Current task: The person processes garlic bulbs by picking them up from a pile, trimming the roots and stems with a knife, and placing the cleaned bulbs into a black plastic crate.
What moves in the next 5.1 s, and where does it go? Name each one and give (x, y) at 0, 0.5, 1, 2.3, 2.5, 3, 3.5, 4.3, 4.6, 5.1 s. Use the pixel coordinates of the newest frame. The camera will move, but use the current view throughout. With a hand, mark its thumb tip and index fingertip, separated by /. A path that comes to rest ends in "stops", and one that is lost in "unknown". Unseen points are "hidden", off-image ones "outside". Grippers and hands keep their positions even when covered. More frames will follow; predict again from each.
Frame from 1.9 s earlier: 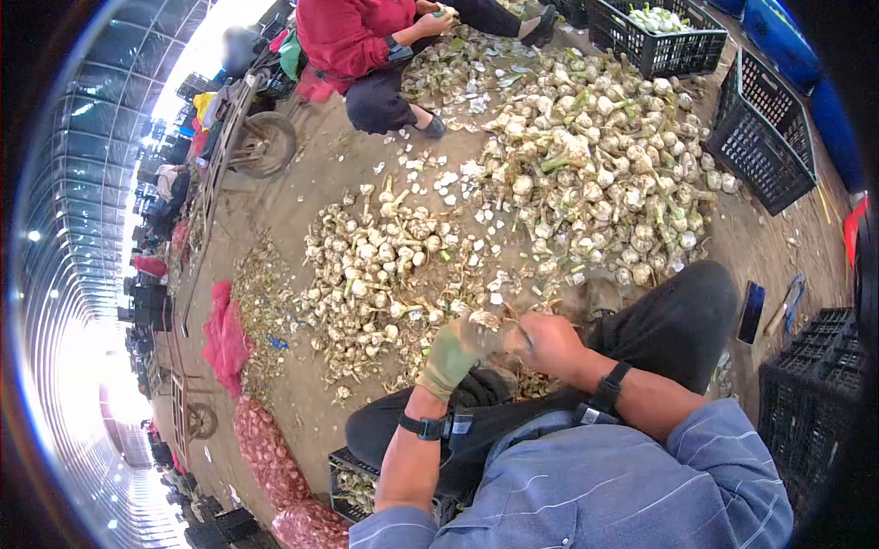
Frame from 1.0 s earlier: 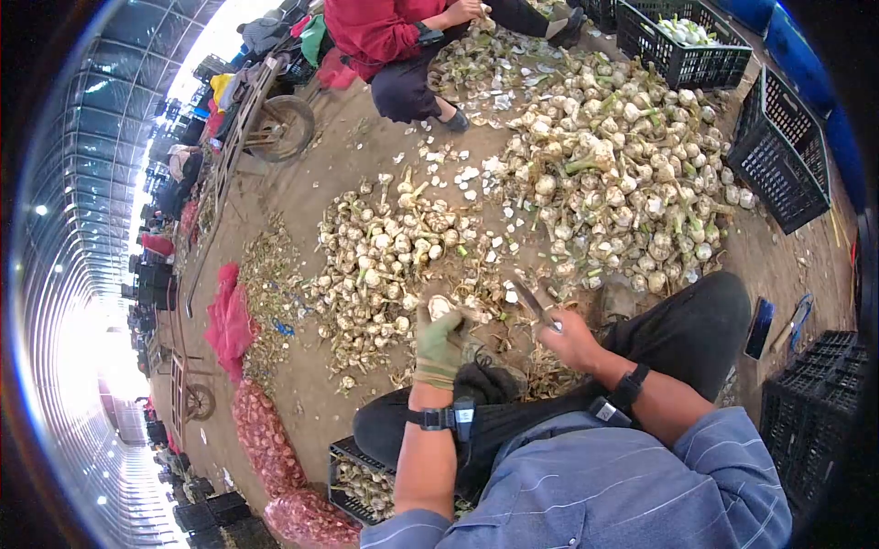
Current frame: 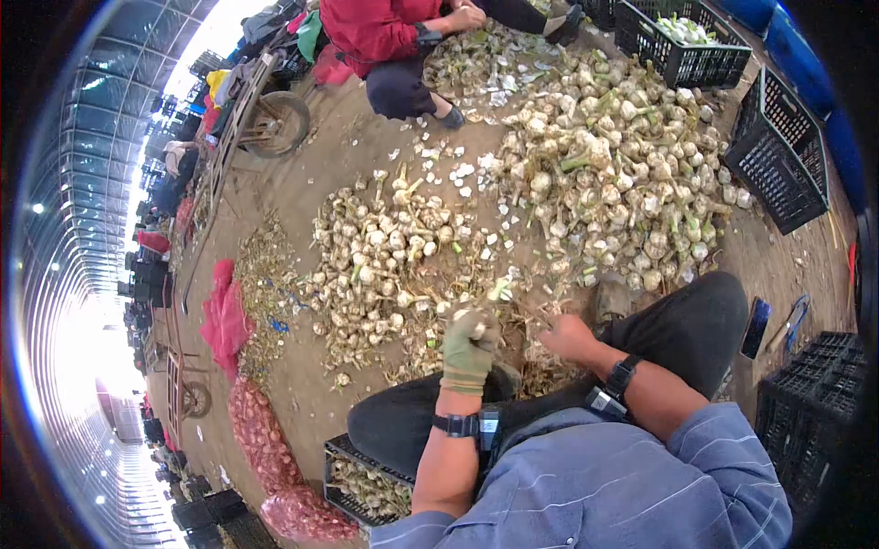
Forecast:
knife: (533, 317) (523, 305) (541, 300) (533, 308) (523, 319) (516, 343) (536, 314) (535, 301) (531, 311) (546, 328)
garlic bulb: (474, 327) (472, 317) (481, 259) hidden hidden hidden hidden hidden hidden hidden
garlic bulb: hidden hidden hidden (472, 284) (493, 298) (496, 323) (478, 318) (444, 320) (479, 328) (466, 326)
left hand: (476, 312)/(474, 305) (470, 297)/(480, 297) (463, 238)/(492, 238) (479, 292)/(477, 287) (498, 317)/(496, 307) (515, 342)/(508, 320) (488, 333)/(488, 319) (449, 319)/(449, 302) (478, 315)/(479, 310) (453, 311)/(462, 305)
right hand: (542, 336)/(548, 332) (530, 324)/(537, 324) (542, 321)/(549, 322) (532, 317)/(539, 315) (532, 337)/(545, 334) (528, 357)/(545, 342) (542, 328)/(554, 324) (538, 327)/(542, 322) (532, 334)/(537, 329) (545, 335)/(553, 328)

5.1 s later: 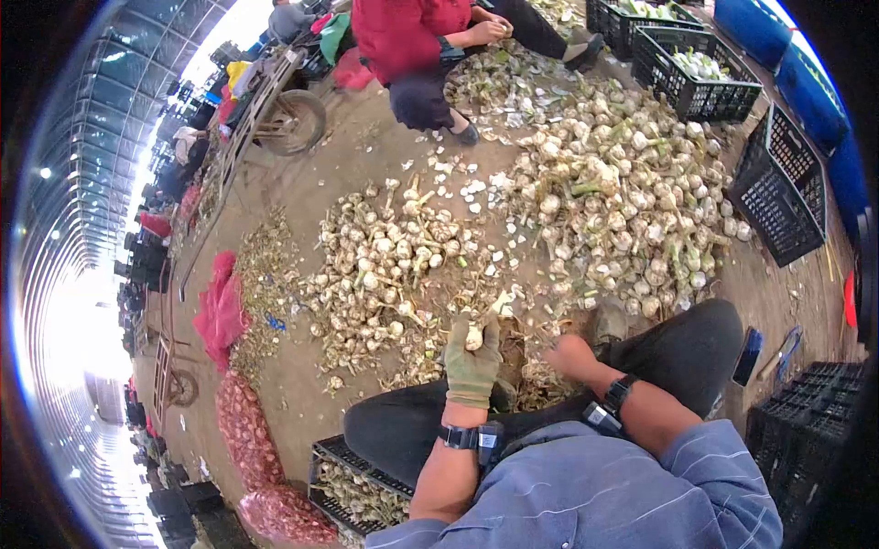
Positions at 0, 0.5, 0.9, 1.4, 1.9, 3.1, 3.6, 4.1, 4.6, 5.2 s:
knife: (547, 344) (530, 328) (539, 334) (534, 345) (544, 314) (537, 315) (528, 332) (503, 356) (491, 363) (525, 338)
garlic bulb: (472, 336) (477, 336) (505, 356) (506, 373) (527, 247) hidden hidden hidden hidden hidden
garlic bulb: hidden hidden hidden hidden hidden (483, 273) (515, 315) (486, 340) (480, 352) (472, 345)
left hand: (461, 321)/(470, 316) (469, 317)/(478, 315) (523, 347)/(524, 339) (510, 354)/(519, 354) (513, 260)/(512, 251) (478, 289)/(480, 275) (525, 336)/(513, 318) (491, 360)/(495, 347) (490, 365)/(490, 355) (482, 352)/(469, 325)
right hand: (546, 351)/(554, 346) (533, 345)/(537, 341) (533, 343)/(542, 343) (537, 356)/(543, 352) (545, 337)/(550, 339) (528, 322)/(536, 318) (541, 350)/(553, 343) (519, 365)/(529, 352) (519, 368)/(523, 358) (532, 350)/(539, 346)

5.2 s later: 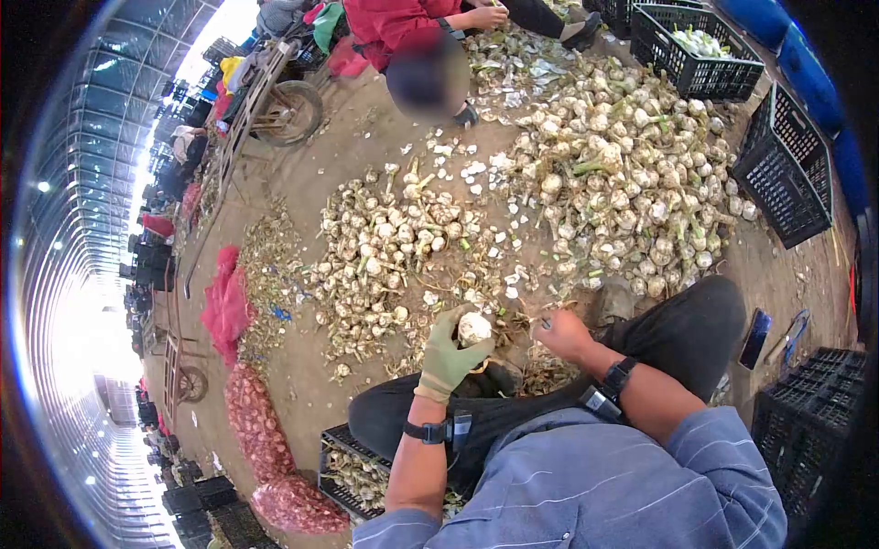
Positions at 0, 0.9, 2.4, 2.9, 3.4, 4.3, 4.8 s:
knife: (529, 320) (533, 322) (541, 295) (546, 293) (528, 306) (509, 341) (536, 317)
garlic bulb: (474, 328) (493, 320) hidden hidden hidden hidden hidden
garlic bulb: hidden hidden hidden (431, 250) (453, 272) (494, 317) (462, 318)
left hand: (484, 336)/(470, 307) (488, 319)/(492, 309) (417, 246)/(403, 240) (431, 255)/(417, 241) (463, 285)/(454, 262) (507, 339)/(509, 317) (476, 330)/(462, 301)
right hand: (536, 332)/(543, 328) (530, 331)/(538, 328) (542, 317)/(550, 322) (544, 315)/(551, 322) (520, 316)/(530, 312) (525, 349)/(538, 333) (535, 325)/(542, 318)

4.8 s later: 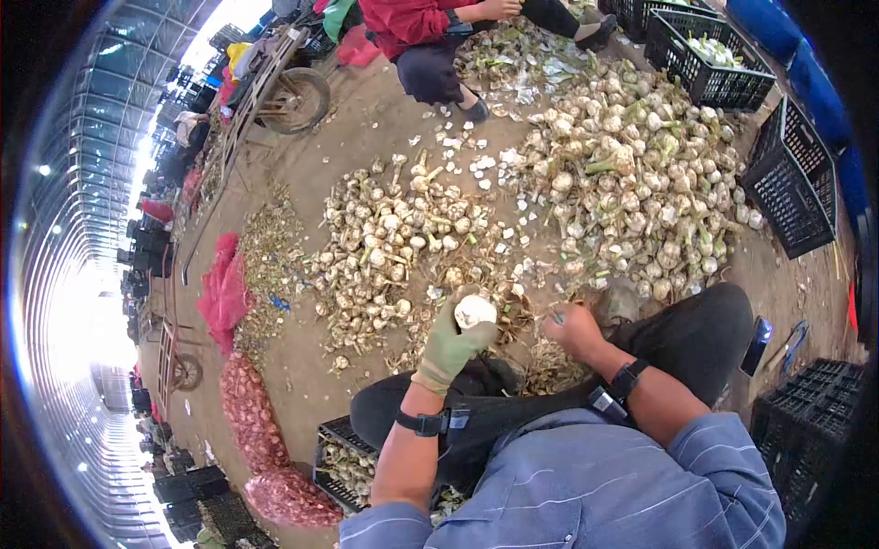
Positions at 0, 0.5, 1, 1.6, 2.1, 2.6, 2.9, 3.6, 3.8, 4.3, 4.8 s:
knife: (547, 314) (529, 308) (546, 318) (549, 300) (550, 297) (544, 287) (530, 301) (522, 337) (544, 312) (541, 297) (539, 308)
garlic bulb: (475, 313) (448, 312) (494, 321) (595, 169) hidden hidden hidden hidden hidden hidden hidden
garlic bulb: (453, 276) (453, 276) (453, 276) (453, 276) (454, 273) (487, 268) (509, 285) (513, 315) (515, 331) (468, 310) (490, 320)
left hand: (490, 326)/(475, 295) (450, 312)/(450, 297) (490, 320)/(497, 301) (505, 204)/(507, 198) (457, 276)/(442, 266) (494, 275)/(485, 260) (513, 298)/(511, 279) (526, 341)/(519, 316) (525, 348)/(523, 322) (474, 317)/(456, 286) (490, 317)/(488, 297)
right hand: (546, 322)/(553, 316) (532, 335)/(534, 332) (537, 327)/(544, 325) (549, 320)/(557, 315) (550, 315)/(556, 319) (546, 307)/(554, 309) (539, 316)/(552, 316) (537, 348)/(552, 335) (552, 326)/(559, 318) (545, 323)/(550, 322) (538, 329)/(541, 325)

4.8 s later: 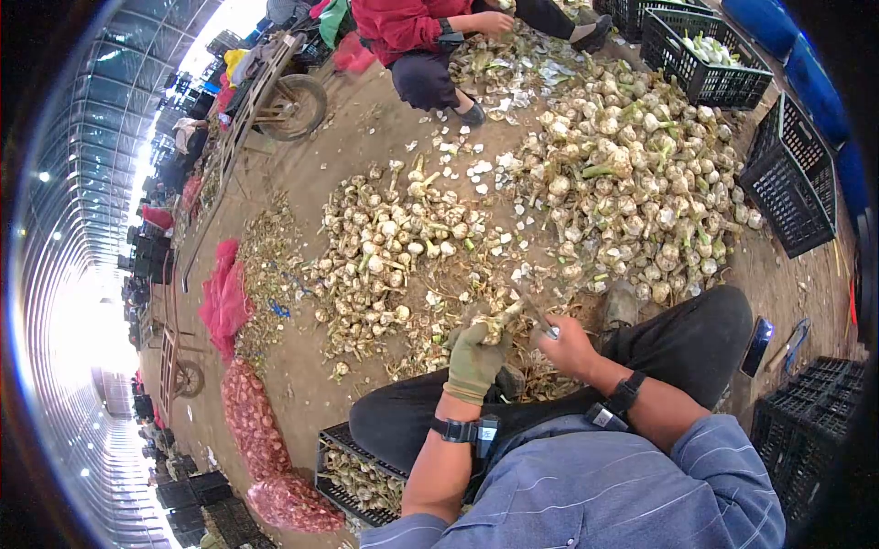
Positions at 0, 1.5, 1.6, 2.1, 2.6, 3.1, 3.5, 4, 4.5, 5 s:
knife: (536, 314) (554, 290) (555, 292) (533, 289) (521, 323) (506, 351) (498, 349) (532, 323) (523, 314) (539, 325)
garlic bulb: hidden hidden hidden (476, 276) (498, 322) (496, 333) (490, 334) (457, 320) (449, 317) (486, 333)
left hand: (486, 325)/(484, 305) (439, 226)/(438, 219) (442, 231)/(441, 227) (463, 289)/(463, 296) (512, 339)/(513, 313) (512, 354)/(509, 333) (503, 355)/(504, 341) (474, 325)/(455, 298) (450, 310)/(457, 304) (481, 320)/(485, 319)
right hand: (534, 336)/(538, 332) (554, 310)/(560, 317) (552, 309)/(559, 317) (536, 316)/(544, 319) (533, 344)/(546, 339) (527, 366)/(539, 353) (528, 356)/(539, 344) (534, 336)/(545, 334) (525, 341)/(530, 338) (532, 335)/(537, 330)

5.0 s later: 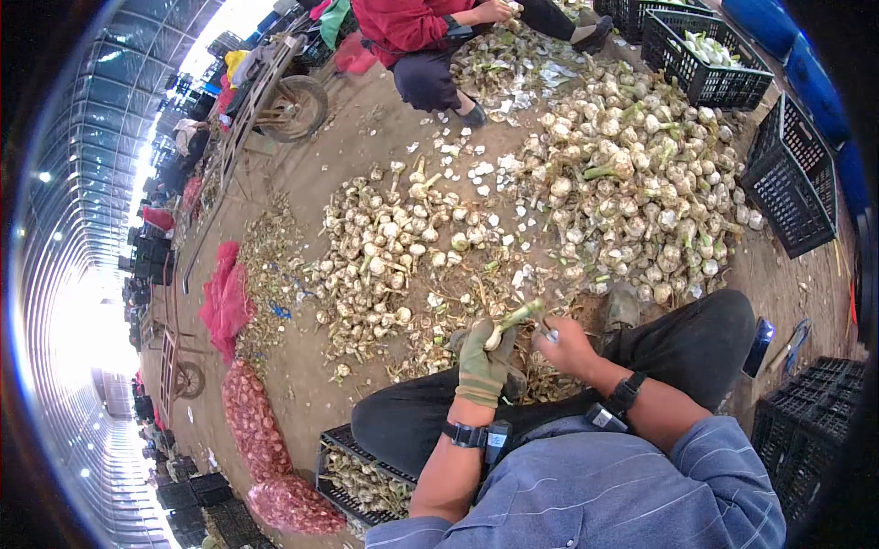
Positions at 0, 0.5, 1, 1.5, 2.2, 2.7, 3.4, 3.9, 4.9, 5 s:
knife: (541, 327) (546, 309) (552, 297) (549, 294) (548, 303) (538, 336) (529, 310) (525, 307) (511, 350) (511, 349)
garlic bulb: (489, 335) (598, 156) hidden hidden hidden hidden hidden hidden hidden hidden
garlic bulb: hidden hidden hidden (464, 254) (526, 348) (506, 335) (503, 344) (507, 343) (489, 348) (490, 346)
left hand: (484, 322)/(488, 321) (516, 218)/(518, 219) (464, 251)/(453, 237) (456, 235)/(449, 242) (529, 323)/(529, 321) (515, 337)/(506, 335) (515, 335)/(506, 318) (518, 357)/(510, 331) (485, 336)/(501, 335) (496, 338)/(501, 333)
right hand: (535, 337)/(539, 331) (546, 330)/(551, 330) (552, 320)/(558, 326) (547, 315)/(563, 333) (544, 334)/(539, 339) (539, 347)/(546, 342) (528, 343)/(531, 338) (530, 337)/(535, 345) (528, 360)/(540, 348) (530, 356)/(540, 346)

